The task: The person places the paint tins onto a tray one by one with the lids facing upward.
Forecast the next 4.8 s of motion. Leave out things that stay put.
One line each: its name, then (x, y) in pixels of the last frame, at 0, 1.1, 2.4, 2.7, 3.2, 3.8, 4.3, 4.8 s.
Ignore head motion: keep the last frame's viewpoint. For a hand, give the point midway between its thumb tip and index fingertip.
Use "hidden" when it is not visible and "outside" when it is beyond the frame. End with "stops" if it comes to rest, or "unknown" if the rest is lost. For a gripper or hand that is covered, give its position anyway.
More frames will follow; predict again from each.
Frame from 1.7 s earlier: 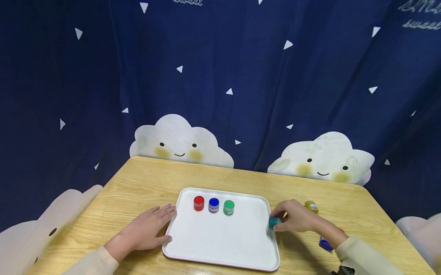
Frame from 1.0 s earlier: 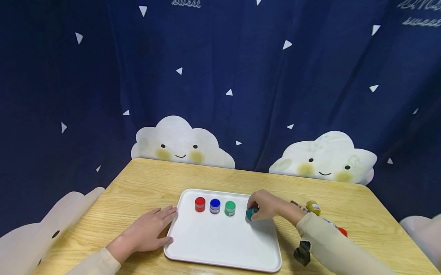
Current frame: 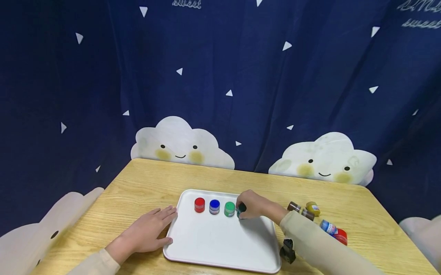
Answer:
brown paint tin: (294, 207) (294, 207) (293, 209) (293, 208) (292, 208) (283, 207) (282, 206) (276, 209)
right hand: (241, 212) (248, 209) (293, 208) (293, 208) (292, 208) (283, 208) (281, 207) (276, 209)

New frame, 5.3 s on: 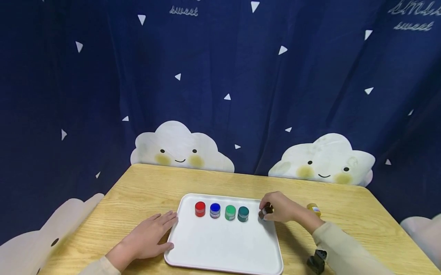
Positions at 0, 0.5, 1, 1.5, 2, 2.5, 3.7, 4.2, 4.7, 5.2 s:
brown paint tin: (309, 222) (309, 222) (309, 222) (309, 222) (309, 222) (305, 217) (307, 223) (307, 223) (298, 221) (289, 220)
right hand: (264, 213) (258, 214) (257, 211) (274, 209) (296, 211) (303, 215) (304, 225) (304, 226) (296, 224) (287, 222)

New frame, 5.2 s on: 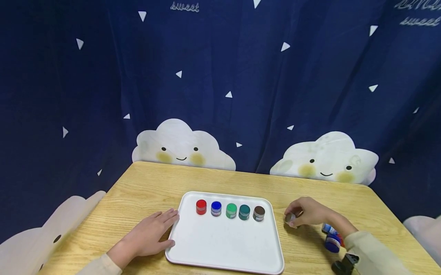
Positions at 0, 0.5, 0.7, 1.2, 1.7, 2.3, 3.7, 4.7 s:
brown paint tin: (290, 219) (280, 220) (276, 220) (258, 225) (234, 225) (211, 227) (198, 221) (198, 222)
right hand: (288, 221) (280, 220) (276, 221) (258, 227) (234, 227) (212, 227) (199, 219) (261, 220)

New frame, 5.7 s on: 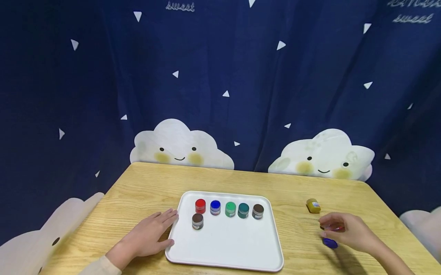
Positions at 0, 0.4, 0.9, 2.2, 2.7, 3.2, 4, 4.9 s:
dark blue paint tin: (330, 242) (329, 239) (314, 232) (302, 226) (302, 229) (299, 228) (283, 223) (249, 225)
right hand: (321, 228) (334, 236) (320, 234) (299, 225) (300, 228) (298, 231) (281, 224) (249, 224)

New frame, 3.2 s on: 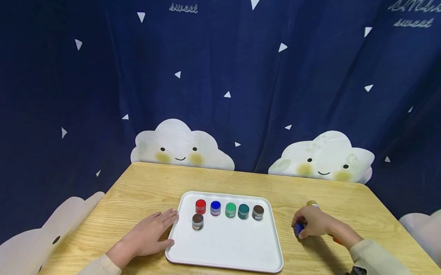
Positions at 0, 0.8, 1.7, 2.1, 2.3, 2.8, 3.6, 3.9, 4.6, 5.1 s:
dark blue paint tin: (299, 229) (283, 224) (249, 225) (233, 226) (226, 222) (214, 223) stops
right hand: (298, 232) (281, 225) (250, 225) (233, 226) (226, 223) (214, 223) (217, 221) (232, 215) (282, 207) (312, 214)

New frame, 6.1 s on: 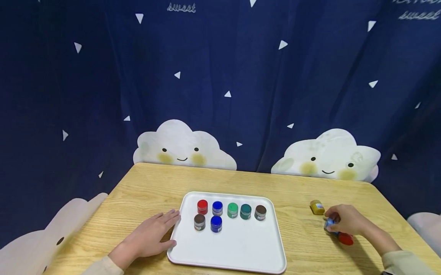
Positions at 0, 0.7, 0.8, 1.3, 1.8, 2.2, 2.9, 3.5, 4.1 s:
light blue paint tin: (331, 225) (325, 223) (323, 224) (307, 221) (284, 220) (267, 221) (240, 226) (233, 226) (235, 225)
right hand: (328, 222) (323, 224) (320, 223) (304, 221) (283, 218) (267, 220) (241, 225) (234, 224) (238, 223)

